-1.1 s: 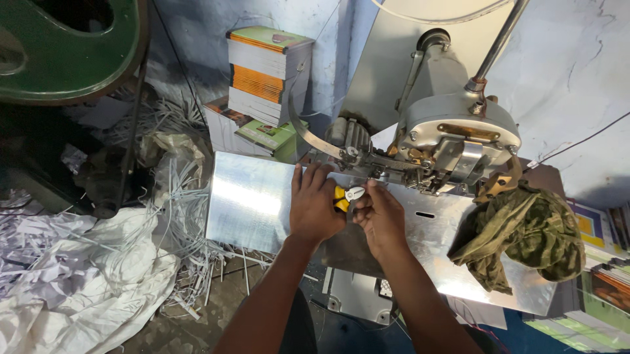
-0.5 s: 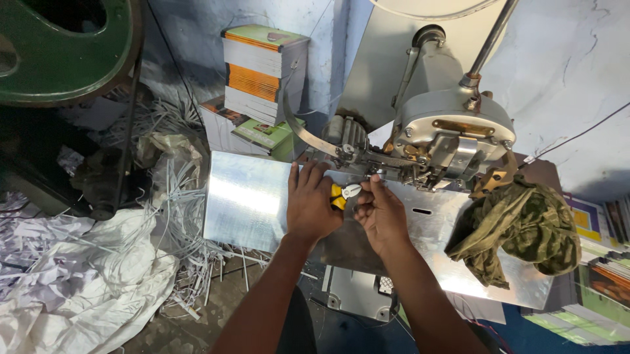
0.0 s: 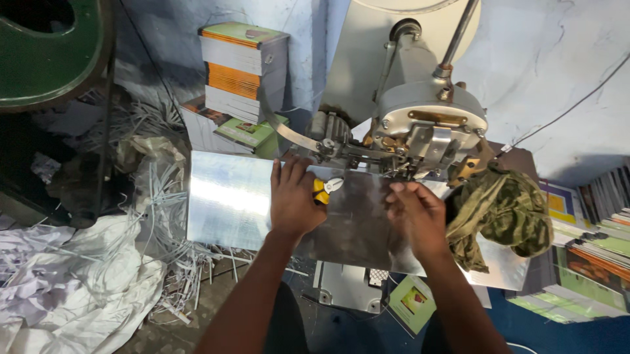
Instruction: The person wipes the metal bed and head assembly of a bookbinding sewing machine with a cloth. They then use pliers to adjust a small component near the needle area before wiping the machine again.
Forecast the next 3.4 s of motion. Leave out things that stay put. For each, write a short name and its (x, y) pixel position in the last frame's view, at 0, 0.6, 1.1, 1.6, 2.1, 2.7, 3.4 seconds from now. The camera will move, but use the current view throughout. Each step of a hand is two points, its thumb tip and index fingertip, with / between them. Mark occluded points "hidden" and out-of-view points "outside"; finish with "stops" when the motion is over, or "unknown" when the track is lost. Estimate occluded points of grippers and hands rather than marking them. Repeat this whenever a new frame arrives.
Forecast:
olive green cloth: (498, 212) (498, 212) (474, 219) (430, 227) (396, 230) (360, 228) (408, 233)
right hand: (399, 189)/(393, 192) (506, 178)/(511, 173) (470, 188)/(502, 175) (437, 193)/(463, 177) (390, 207)/(410, 191) (342, 220)/(353, 202) (398, 222)/(406, 204)

